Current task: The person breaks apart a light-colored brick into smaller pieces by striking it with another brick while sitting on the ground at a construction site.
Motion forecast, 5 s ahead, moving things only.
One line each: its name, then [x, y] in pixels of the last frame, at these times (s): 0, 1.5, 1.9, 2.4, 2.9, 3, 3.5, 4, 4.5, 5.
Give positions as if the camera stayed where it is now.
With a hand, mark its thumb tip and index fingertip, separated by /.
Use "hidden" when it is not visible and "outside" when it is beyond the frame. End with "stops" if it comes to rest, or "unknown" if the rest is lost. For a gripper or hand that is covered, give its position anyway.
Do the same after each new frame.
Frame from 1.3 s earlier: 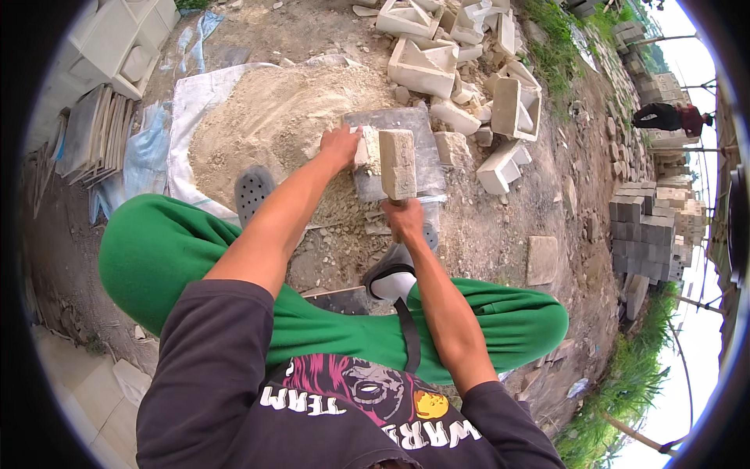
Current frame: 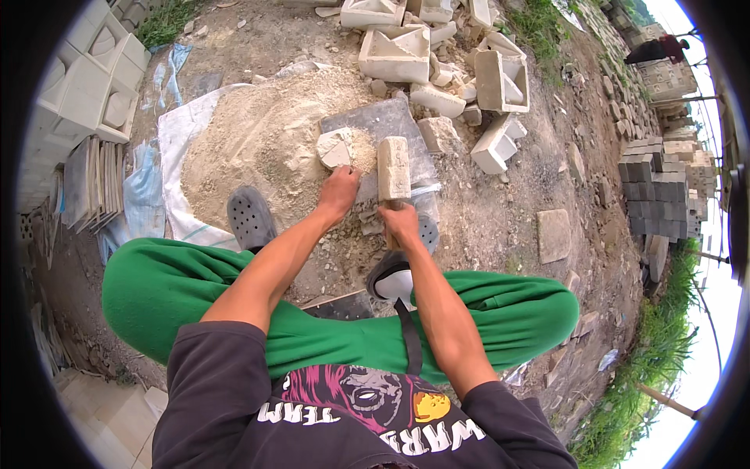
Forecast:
block-headed wooden mallet: [394, 172] [400, 156] [388, 150] [385, 153] [380, 161] [383, 161] [375, 171] [403, 124] [395, 133] [383, 145]
left hand: [357, 185]/[358, 172] [353, 163]/[357, 150] [355, 169]/[360, 147] [344, 167]/[345, 133] [337, 152]/[342, 142] [338, 147]/[342, 142] [332, 153]/[342, 140] [335, 150]/[341, 141] [337, 146]/[341, 143] [345, 141]/[342, 141]
right hand: [379, 208]/[384, 213] [385, 196]/[390, 199] [380, 191]/[389, 198] [377, 193]/[385, 196] [374, 202]/[381, 204] [374, 202]/[381, 202] [371, 210]/[378, 214] [405, 164]/[415, 171] [392, 177]/[400, 182] [384, 188]/[394, 192]

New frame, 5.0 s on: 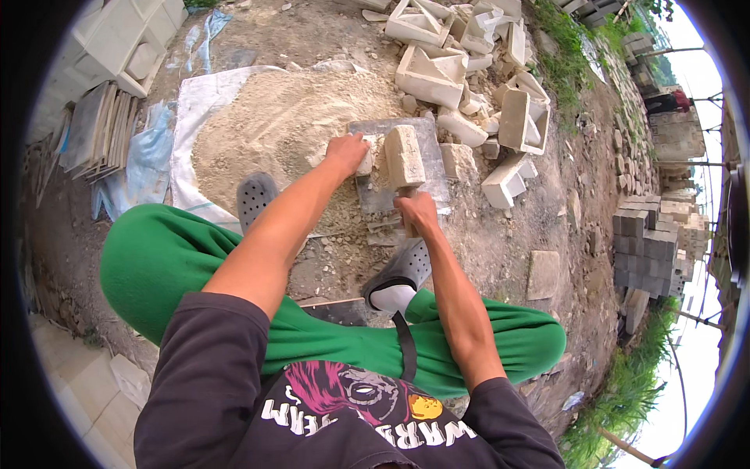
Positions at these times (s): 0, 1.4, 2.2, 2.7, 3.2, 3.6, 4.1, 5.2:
block-headed wooden mallet: [404, 161] [399, 157] [403, 185] [394, 194] [402, 187] [394, 184] [407, 182] [390, 174]
right hand: [397, 202]/[405, 208] [391, 198]/[396, 205] [387, 222]/[392, 221] [382, 233]/[390, 236] [385, 222]/[391, 224] [384, 224]/[392, 227] [383, 218]/[389, 220] [386, 213]/[390, 218]

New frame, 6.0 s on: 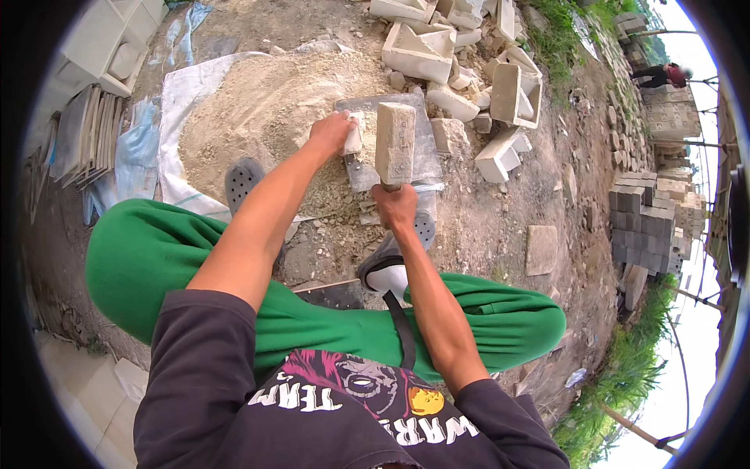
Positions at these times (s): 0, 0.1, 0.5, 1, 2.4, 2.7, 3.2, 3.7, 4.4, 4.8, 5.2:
block-headed wooden mallet: [395, 148] [393, 154] [400, 138] [387, 134] [384, 121] [392, 102] [386, 125] [392, 126] [394, 143] [389, 150] [386, 153]
right hand: [374, 189]/[380, 190] [371, 194]/[377, 193] [381, 183]/[388, 184] [377, 178]/[383, 182] [388, 158]/[396, 162] [386, 147]/[389, 153] [389, 163]/[396, 166] [389, 167]/[395, 174] [378, 188]/[385, 192] [378, 194]/[385, 198] [378, 195]/[384, 201]

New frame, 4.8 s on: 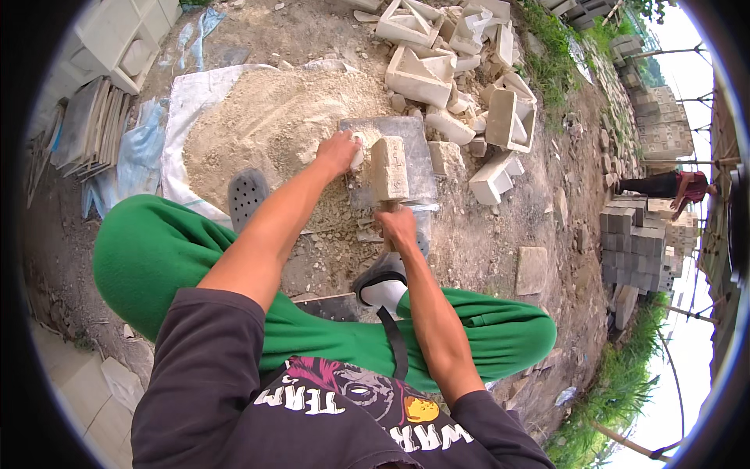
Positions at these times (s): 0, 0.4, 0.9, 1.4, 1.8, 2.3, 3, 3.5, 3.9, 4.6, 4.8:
block-headed wooden mallet: [389, 171] [386, 175] [385, 158] [399, 164] [391, 174] [408, 172] [404, 185] [403, 191] [400, 183] [387, 187] [386, 192]
left hand: [350, 160]/[355, 147] [347, 171]/[358, 141] [347, 170]/[358, 139] [348, 170]/[360, 140] [345, 173]/[358, 142] [346, 171]/[348, 147] [351, 190]/[343, 175] [377, 196]/[365, 172] [372, 180]/[373, 154] [346, 171]/[354, 146] [347, 170]/[355, 145]
right hand: [376, 213]/[383, 217] [377, 214]/[382, 220] [375, 199]/[384, 206] [378, 207]/[384, 213] [373, 215]/[379, 215] [399, 219]/[407, 227] [391, 228]/[397, 237] [388, 231]/[394, 239] [381, 225]/[388, 230] stops

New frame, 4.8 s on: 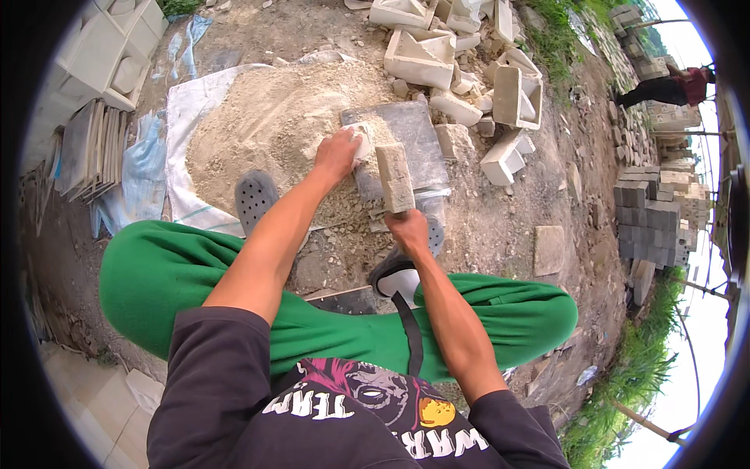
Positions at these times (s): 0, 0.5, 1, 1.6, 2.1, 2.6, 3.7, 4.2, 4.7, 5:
block-headed wooden mallet: [395, 181] [391, 181] [394, 168] [389, 162] [392, 161] [386, 151] [417, 155] [411, 158] [398, 166] [410, 154]
light-colored brick chunk: [360, 144] [360, 144] [357, 144] [359, 145] [362, 142] [355, 146] [390, 126] [372, 149] stops
left hand: [354, 162]/[359, 135] [352, 163]/[359, 137] [349, 161]/[357, 137] [347, 158]/[358, 136] [344, 158]/[357, 137] [338, 156]/[352, 137] [383, 128]/[375, 120] [376, 169]/[366, 154] [367, 169]/[368, 165] [364, 172]/[366, 169]
right hand: [389, 215]/[396, 216] [386, 217]/[393, 217] [389, 211]/[393, 212] [385, 201]/[392, 200] [383, 203]/[389, 202] [382, 196]/[388, 194] [396, 193]/[402, 192] [394, 194]/[400, 196] [389, 204]/[395, 202] [391, 193]/[399, 189]

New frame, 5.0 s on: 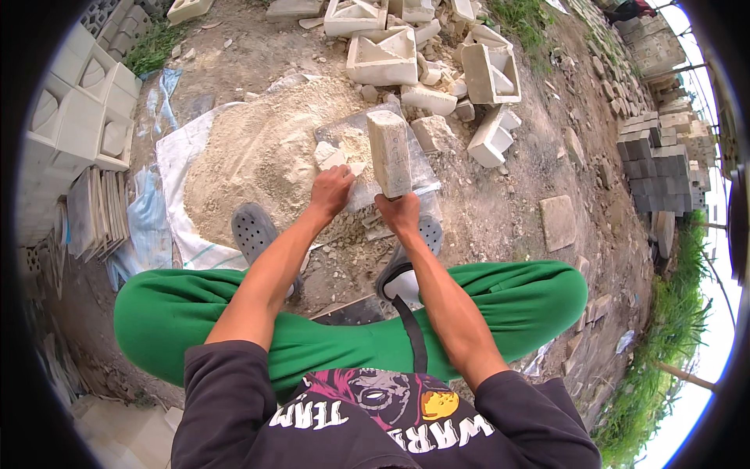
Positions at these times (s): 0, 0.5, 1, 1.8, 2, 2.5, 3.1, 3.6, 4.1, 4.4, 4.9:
block-headed wooden mallet: [389, 156] [399, 152] [394, 149] [379, 167] [389, 145] [388, 144] [384, 147] [384, 149] [376, 157] [369, 173] [371, 172]
right hand: [378, 199]/[387, 192] [382, 195]/[391, 194] [380, 190]/[388, 191] [373, 209]/[382, 204] [376, 189]/[384, 189] [375, 187]/[384, 187] [371, 192]/[378, 189] [373, 193]/[381, 192] [373, 200]/[381, 198] [372, 210]/[380, 208] [375, 207]/[383, 204]

